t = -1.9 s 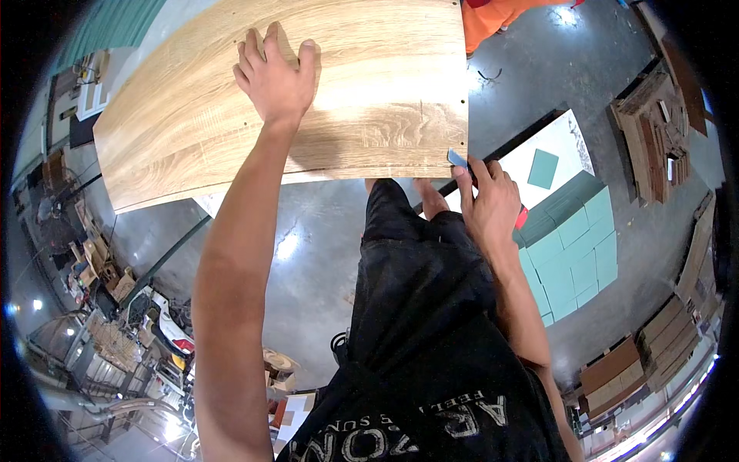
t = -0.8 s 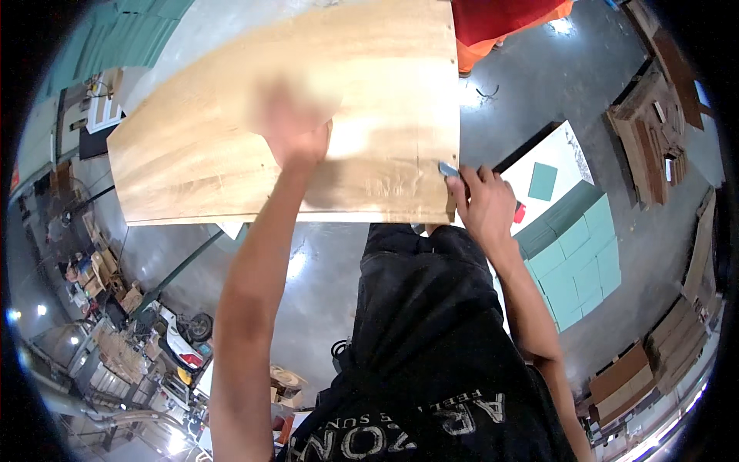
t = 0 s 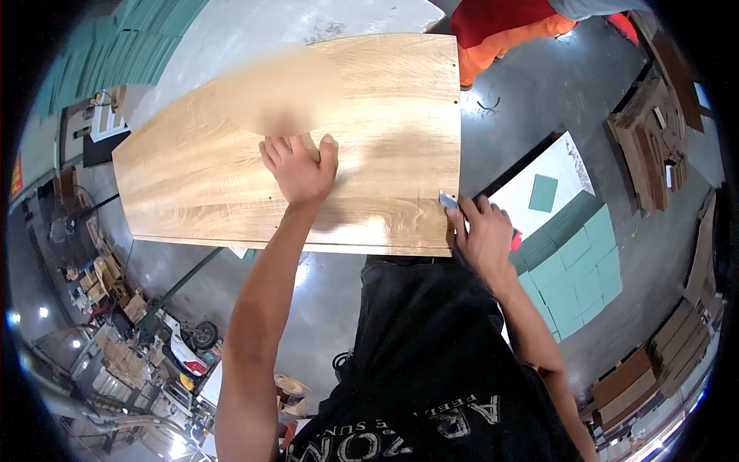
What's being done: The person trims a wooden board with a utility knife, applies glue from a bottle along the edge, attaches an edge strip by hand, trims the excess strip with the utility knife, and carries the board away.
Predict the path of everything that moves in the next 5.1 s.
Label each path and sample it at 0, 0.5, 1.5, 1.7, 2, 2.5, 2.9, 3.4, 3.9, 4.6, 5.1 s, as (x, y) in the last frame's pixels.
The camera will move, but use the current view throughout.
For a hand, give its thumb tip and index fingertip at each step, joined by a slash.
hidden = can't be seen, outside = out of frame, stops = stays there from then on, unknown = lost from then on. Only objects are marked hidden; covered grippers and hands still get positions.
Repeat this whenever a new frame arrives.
light wooden board: (298, 154) (296, 150) (287, 145) (278, 135) (276, 136) (229, 95) (229, 95) (229, 95) hidden hidden hidden
red and black utility knife: (483, 221) (499, 43) (465, 280) (483, 279) (472, 274) (335, 169) hidden hidden hidden hidden hidden
left hand: (329, 137)/(296, 111) (333, 137)/(299, 109) (318, 131)/(288, 106) (324, 125)/(292, 100) (349, 170)/(321, 143) (319, 277)/(298, 271) (320, 320)/(321, 321) (296, 296)/(295, 297) (286, 354)/(292, 351) (252, 337)/(257, 337) (196, 337)/(199, 334)
right hand: (452, 211)/(462, 201) (456, 16)/(466, 20) (447, 299)/(437, 290) (463, 264)/(460, 258) (458, 271)/(460, 256) (327, 172)/(331, 160) (229, 149)/(220, 134) (224, 318)/(223, 315) (245, 261)/(249, 255) (174, 315)/(175, 316) (178, 280)/(181, 278)

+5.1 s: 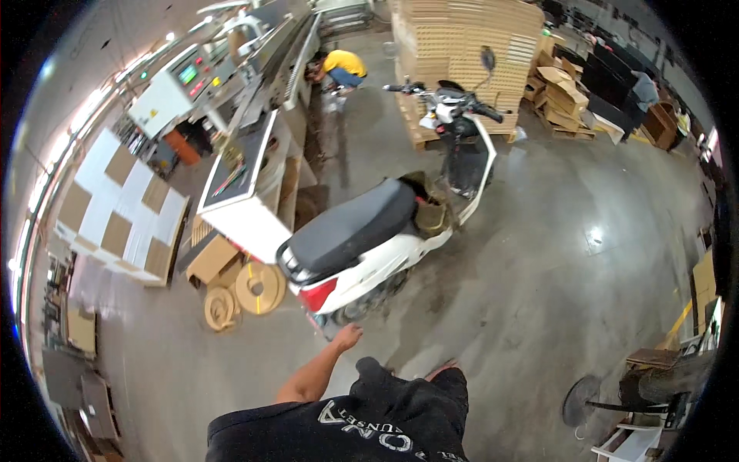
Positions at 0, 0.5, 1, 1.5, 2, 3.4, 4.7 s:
left hand: (361, 330)/(360, 329) (464, 267)/(459, 269) (507, 192)/(505, 189) (507, 153)/(504, 155) (527, 136)/(520, 136) (494, 74)/(496, 76) (423, 58)/(422, 62)
right hand: (451, 440)/(447, 441) (547, 303)/(543, 304) (564, 252)/(562, 258) (559, 190)/(561, 191) (559, 109)/(558, 112) (491, 50)/(491, 53) (429, 40)/(429, 42)

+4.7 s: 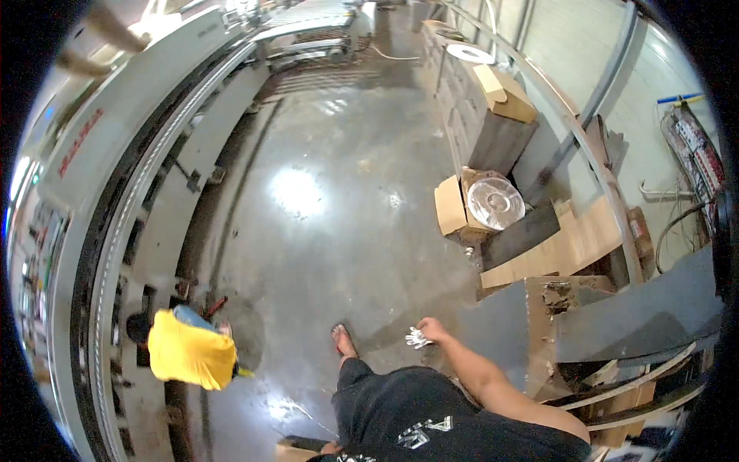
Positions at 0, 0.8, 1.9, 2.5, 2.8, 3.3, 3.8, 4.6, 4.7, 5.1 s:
small white glue bottle: hidden hidden hidden (383, 94) (350, 131) (315, 210) (248, 324) (172, 452) outside outside
left hand: (349, 444)/(349, 436) (299, 238)/(299, 244) (366, 164)/(361, 171) (415, 174)/(416, 182) (422, 204)/(424, 212) (422, 256)/(423, 253) (380, 340)/(382, 341) outside outside outside
right hand: (417, 327)/(416, 325) (408, 248)/(411, 253) (482, 94)/(491, 97) (384, 96)/(384, 96) (353, 131)/(351, 131) (320, 211)/(314, 213) (250, 324)/(247, 325) (174, 453)/(173, 452) outside outside

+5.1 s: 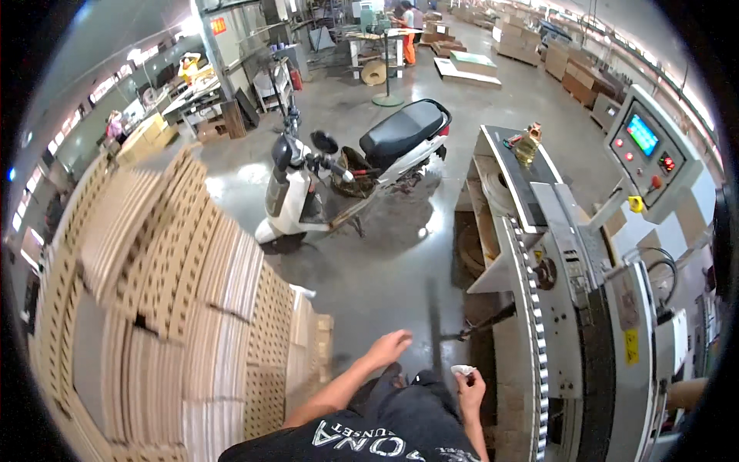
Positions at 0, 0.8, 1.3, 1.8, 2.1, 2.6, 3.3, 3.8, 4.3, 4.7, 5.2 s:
light wooden board: (381, 32) (381, 32) (381, 32) (381, 32) (381, 32) (381, 32) (381, 32) (381, 32) (381, 32) (381, 32) (405, 29)
small white glue bottle: (463, 371) (478, 141) (493, 134) (492, 132) (489, 111) (499, 115) (476, 90) (457, 66) (454, 65) (445, 50) (436, 47)
left hand: (409, 342)/(410, 334) (407, 187)/(405, 188) (427, 123)/(425, 124) (428, 134)/(417, 134) (437, 154)/(434, 160) (435, 130)/(434, 135) (424, 91)/(423, 93) (417, 81)/(415, 83) (404, 42)/(402, 40) (395, 44)/(394, 43) (417, 41)/(416, 41)
right hand: (458, 373)/(461, 370) (473, 141)/(475, 143) (490, 133)/(491, 135) (492, 131)/(493, 133) (486, 109)/(487, 111) (497, 115)/(499, 115) (474, 89)/(477, 90) (457, 65)/(459, 66) (453, 64)/(455, 66) (443, 50)/(444, 50) (434, 47)/(435, 47)

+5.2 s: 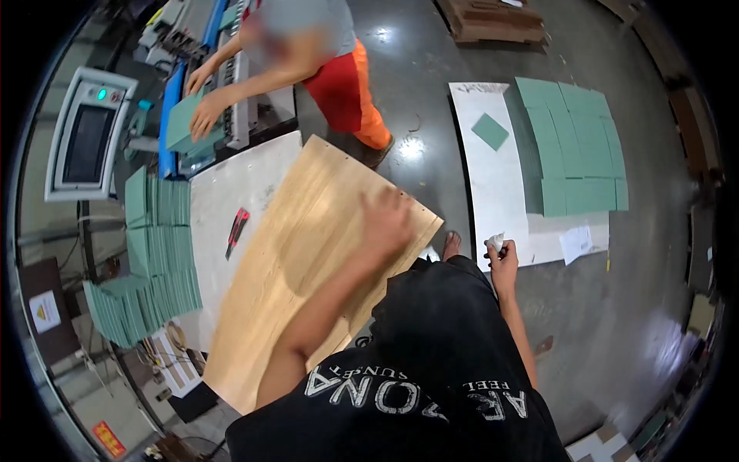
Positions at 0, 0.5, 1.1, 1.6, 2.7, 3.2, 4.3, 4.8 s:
light wooden board: (306, 266) (322, 255) (323, 264) (326, 251) (322, 310) (289, 310) (272, 241) (281, 238)
small white glue bottle: (497, 244) (496, 237) (502, 223) (470, 223) (492, 179) (482, 179) (523, 266) (513, 275)
left hand: (402, 219)/(398, 204) (428, 224)/(418, 212) (424, 219)/(415, 213) (411, 207)/(404, 205) (391, 308)/(402, 248) (332, 305)/(367, 219) (393, 205)/(373, 184) (378, 199)/(367, 195)
right hand: (490, 245)/(495, 247) (491, 238)/(495, 241) (497, 223)/(501, 226) (472, 230)/(473, 223) (492, 188)/(488, 186) (480, 187)/(472, 180) (523, 273)/(516, 261) (518, 284)/(512, 272)

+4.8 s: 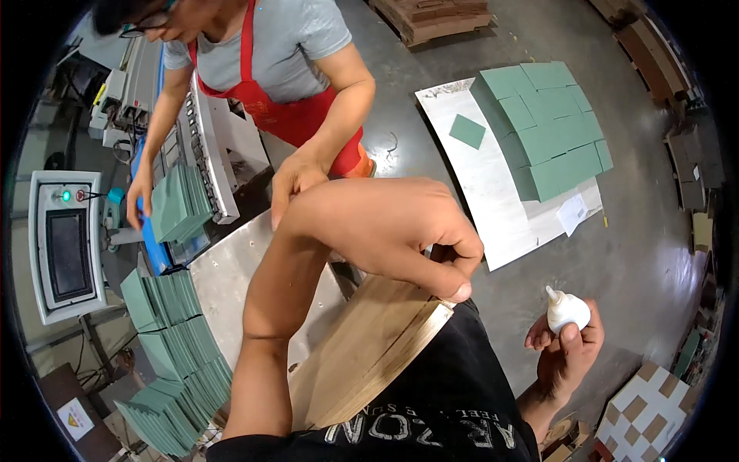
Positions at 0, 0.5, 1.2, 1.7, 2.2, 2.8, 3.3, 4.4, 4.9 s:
small white glue bottle: (566, 312) (532, 318) (539, 323) (535, 331) (535, 346) (541, 353) (534, 355) (537, 356) (556, 328)
left hand: (459, 299)/(436, 288) (434, 291)/(426, 254) (451, 360)/(428, 277) (449, 357)/(430, 282) (454, 360)/(434, 283) (457, 360)/(436, 282) (455, 360)/(433, 281) (456, 360)/(438, 282) (447, 361)/(444, 286)
right hand: (576, 324)/(560, 304) (532, 333)/(531, 310) (531, 338)/(541, 315) (522, 339)/(542, 313) (528, 348)/(537, 337) (542, 347)/(541, 348) (536, 350)/(537, 352) (539, 351)/(539, 352) (552, 327)/(563, 310)

